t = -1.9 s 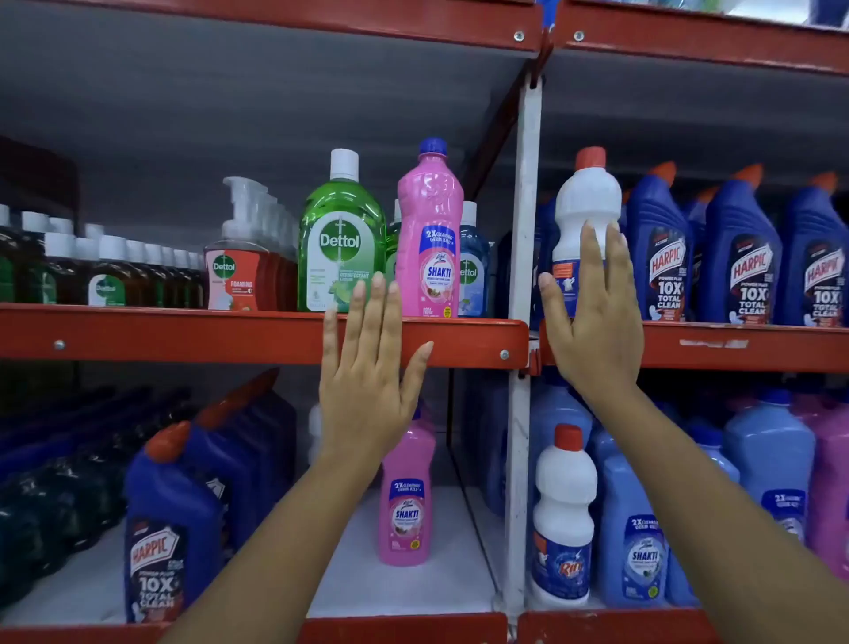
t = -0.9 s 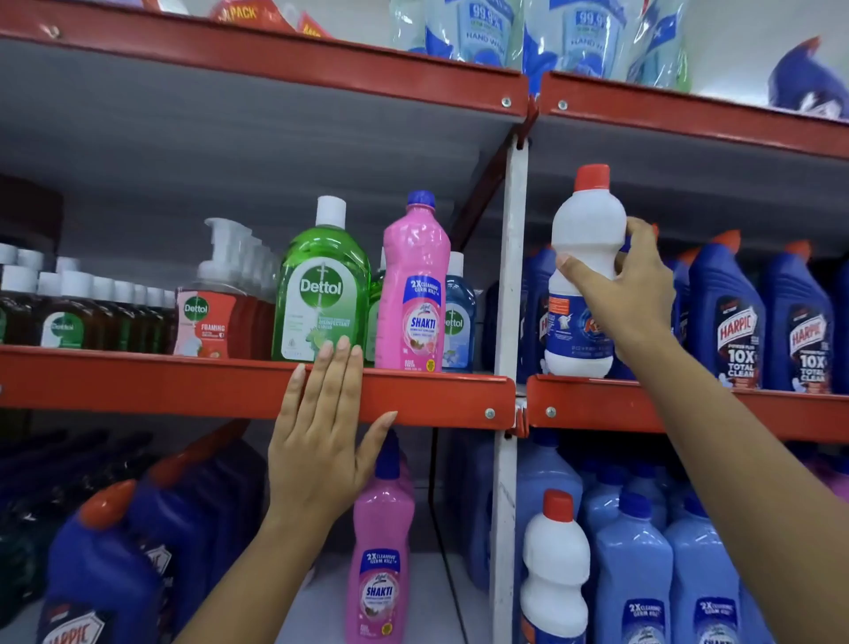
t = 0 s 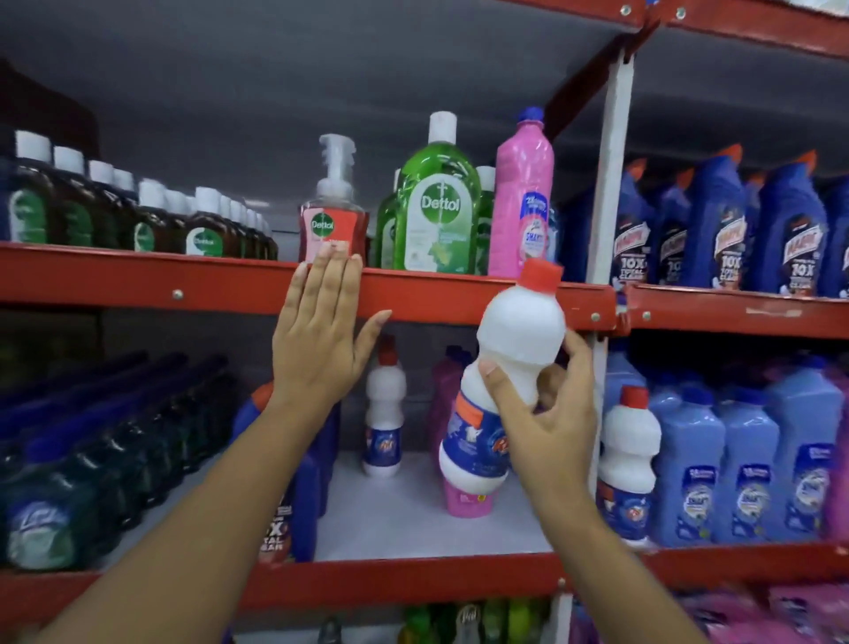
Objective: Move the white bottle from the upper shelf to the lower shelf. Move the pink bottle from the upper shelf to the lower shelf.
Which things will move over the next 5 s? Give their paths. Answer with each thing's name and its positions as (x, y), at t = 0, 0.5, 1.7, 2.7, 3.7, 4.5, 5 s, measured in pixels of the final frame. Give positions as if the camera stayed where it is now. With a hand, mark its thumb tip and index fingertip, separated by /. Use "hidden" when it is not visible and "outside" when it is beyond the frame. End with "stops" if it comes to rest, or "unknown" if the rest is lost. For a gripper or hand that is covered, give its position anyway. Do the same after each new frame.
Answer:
white Rin bottle with red cap: (504, 378) (399, 434) (391, 418) stops
white Rin bottle with red cap: (627, 466) (627, 466) (627, 466) (625, 449) (385, 463) (392, 462) (392, 462)
right hand: (486, 368)/(543, 326) (381, 425)/(422, 393) (570, 503)/(595, 455) (601, 447)/(647, 400) (362, 459)/(411, 420) (484, 299)/(528, 239) (493, 208)/(549, 187)

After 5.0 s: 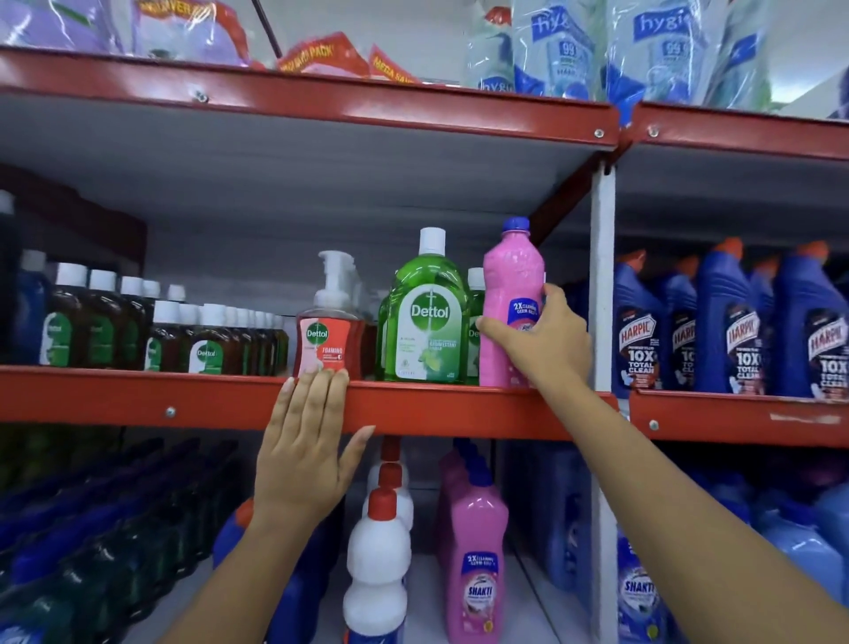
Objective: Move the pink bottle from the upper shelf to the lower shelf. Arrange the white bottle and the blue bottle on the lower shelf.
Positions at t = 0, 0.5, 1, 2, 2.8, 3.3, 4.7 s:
pink Shakti bottle with blue cap: (512, 305) (545, 287) (506, 546) (488, 592) (487, 582) (497, 590) (499, 590)
left hand: (365, 412)/(332, 368) (365, 411)/(332, 366) (363, 412)/(331, 364) (413, 525)/(378, 467) (477, 636)/(453, 638) outside outside/(360, 617)
right hand: (480, 317)/(538, 292) (499, 294)/(578, 248) (457, 566)/(541, 514) (479, 635)/(529, 584) (499, 632)/(510, 602) outside/(522, 626) outside/(407, 607)

